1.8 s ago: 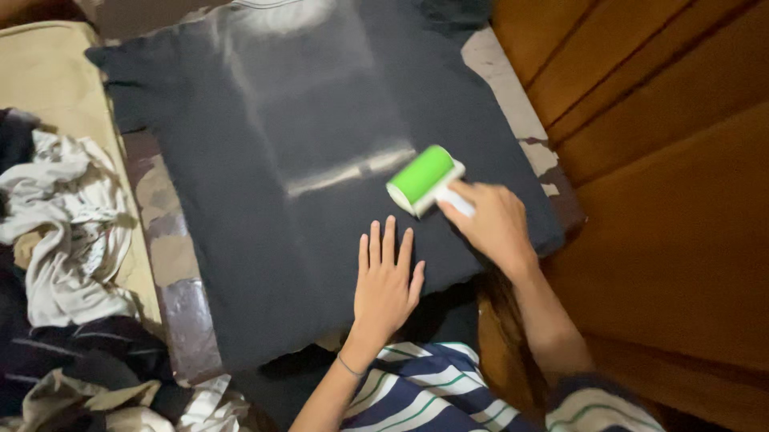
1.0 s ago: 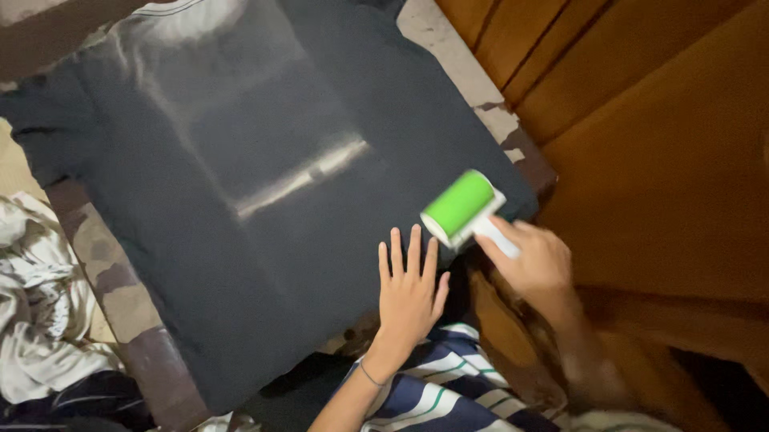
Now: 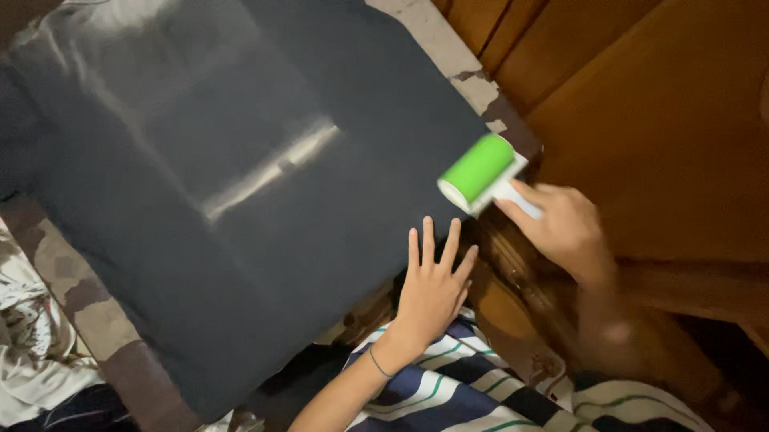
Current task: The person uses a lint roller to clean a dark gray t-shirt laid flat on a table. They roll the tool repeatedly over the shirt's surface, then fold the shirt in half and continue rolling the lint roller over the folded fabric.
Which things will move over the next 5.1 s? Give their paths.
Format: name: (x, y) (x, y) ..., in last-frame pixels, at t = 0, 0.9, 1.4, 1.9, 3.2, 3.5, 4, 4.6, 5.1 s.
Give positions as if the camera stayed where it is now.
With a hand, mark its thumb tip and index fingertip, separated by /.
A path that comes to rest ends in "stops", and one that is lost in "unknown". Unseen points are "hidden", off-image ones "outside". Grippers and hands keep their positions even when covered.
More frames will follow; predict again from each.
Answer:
green and white lint roller: (482, 175) (420, 88) (383, 37) outside (331, 3) outside outside (283, 15) outside
left hand: (469, 283)/(475, 244) (406, 237)/(395, 189) (354, 171)/(340, 131) (307, 137)/(290, 100) (259, 117)/(232, 82) (260, 120)/(231, 85) (261, 117)/(232, 80) (248, 112)/(220, 78) (241, 112)/(213, 80)
right hand: (501, 203)/(507, 182) (435, 104)/(451, 99) (394, 52)/(421, 49) outside (347, 20)/(377, 13) outside outside (300, 29)/(327, 11) outside

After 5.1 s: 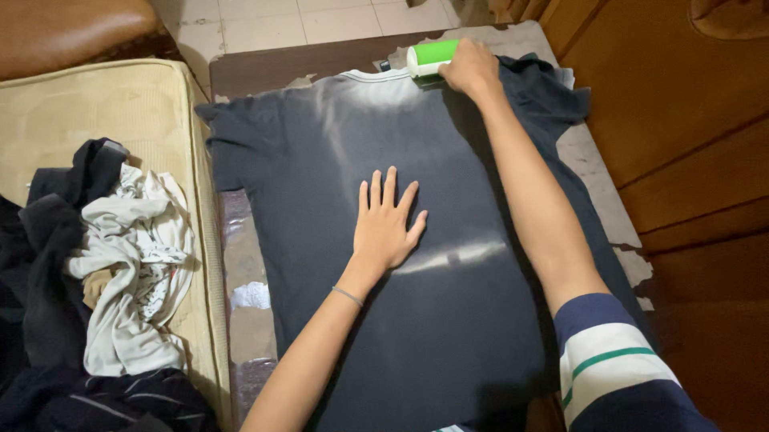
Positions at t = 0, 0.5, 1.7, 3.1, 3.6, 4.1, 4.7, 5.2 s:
green and white lint roller: (434, 59) (437, 57) (400, 87) (409, 74) (354, 172) (305, 104) (300, 96) (307, 165)
left hand: (425, 213)/(413, 180) (425, 211)/(412, 179) (379, 191)/(365, 164) (367, 185)/(357, 162) (261, 174)/(236, 155) (238, 177)/(224, 153) (238, 182)/(233, 154) (240, 183)/(234, 154)
right hand: (443, 70)/(461, 56) (446, 69)/(467, 60) (411, 96)/(426, 84) (416, 95)/(433, 101) (368, 187)/(389, 175) (315, 122)/(332, 120) (307, 119)/(324, 118) (326, 163)/(339, 150)

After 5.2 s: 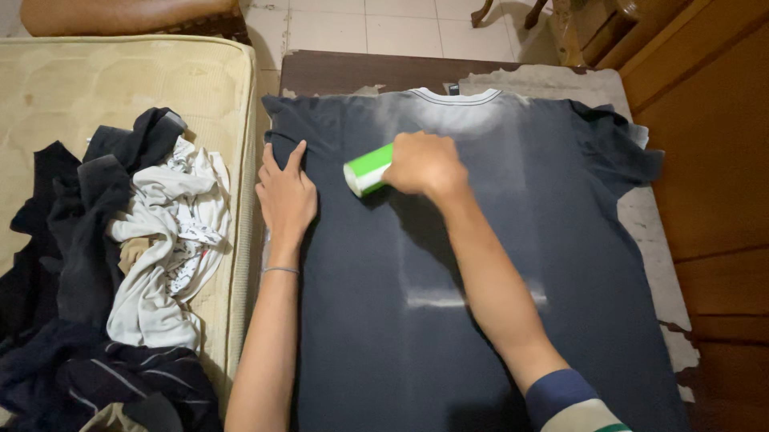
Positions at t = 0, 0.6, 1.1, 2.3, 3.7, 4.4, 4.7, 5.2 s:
green and white lint roller: (371, 169) (354, 127) (348, 121) (357, 121) (351, 130) (347, 166) (356, 196) (351, 278)
left hand: (299, 173)/(300, 143) (299, 172)/(298, 144) (293, 175)/(294, 145) (283, 165)/(289, 165) (283, 166)/(286, 162) (277, 171)/(284, 164) (263, 187)/(271, 177) (265, 247)/(271, 235)
right hand: (392, 172)/(405, 161) (358, 147)/(379, 147) (352, 147)/(365, 151) (357, 170)/(359, 164) (345, 176)/(343, 168) (338, 215)/(340, 205) (341, 240)/(344, 232) (332, 322)/(335, 313)

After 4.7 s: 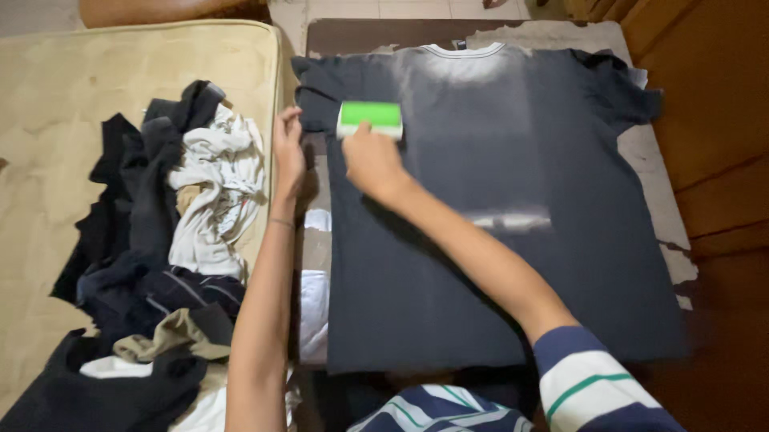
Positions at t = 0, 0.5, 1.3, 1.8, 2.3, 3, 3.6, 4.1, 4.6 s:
green and white lint roller: (370, 120) (369, 187) (368, 153) (364, 173) (370, 238) (361, 253) (358, 290) (368, 295) (418, 318)
left hand: (292, 117)/(298, 111) (296, 164)/(300, 155) (296, 165)/(307, 166) (291, 166)/(304, 167) (284, 163)/(296, 160) (300, 321)/(290, 311) (316, 356)/(305, 346) (315, 312)/(295, 295) (336, 271)/(337, 255)
right hand: (359, 160)/(361, 153) (354, 225)/(356, 218) (363, 206)/(364, 201) (363, 223)/(363, 216) (373, 295)/(375, 285) (371, 308)/(349, 277) (357, 355)/(339, 322) (386, 356)/(369, 322) (463, 370)/(434, 335)

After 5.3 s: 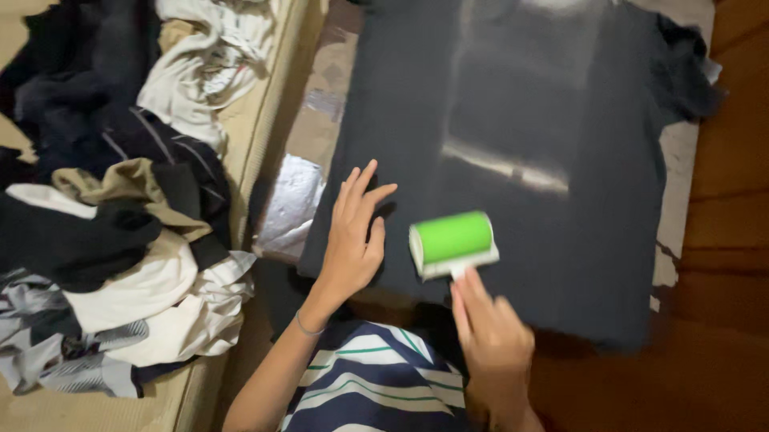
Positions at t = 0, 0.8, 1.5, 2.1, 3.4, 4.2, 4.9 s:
green and white lint roller: (454, 245) (497, 223) (546, 184) (563, 317) (630, 215) (666, 248) (655, 266)
left hand: (376, 222)/(391, 188) (423, 247)/(424, 206) (470, 280)/(485, 244) (510, 311)/(523, 269) (559, 355)/(569, 311) (552, 361)/(577, 313) (550, 313)/(565, 276)
right hand: (456, 290)/(461, 279) (493, 270)/(503, 254) (533, 225)/(544, 216) (552, 351)/(567, 348) (622, 248)/(634, 245) (663, 272)/(670, 270) (675, 282)/(690, 275)

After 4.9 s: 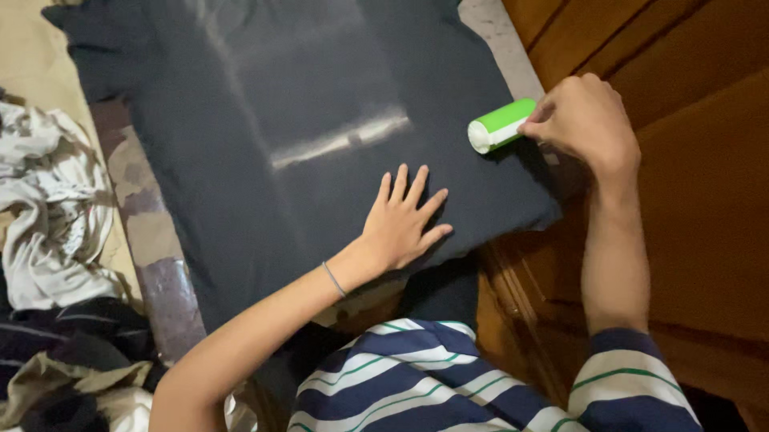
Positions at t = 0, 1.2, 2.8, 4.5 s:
green and white lint roller: (503, 126) outside outside outside
left hand: (448, 229)/(443, 188) (386, 55)/(367, 34) (336, 53)/(316, 23) (257, 44)/(234, 27)
right hand: (526, 128)/(533, 113) outside outside outside

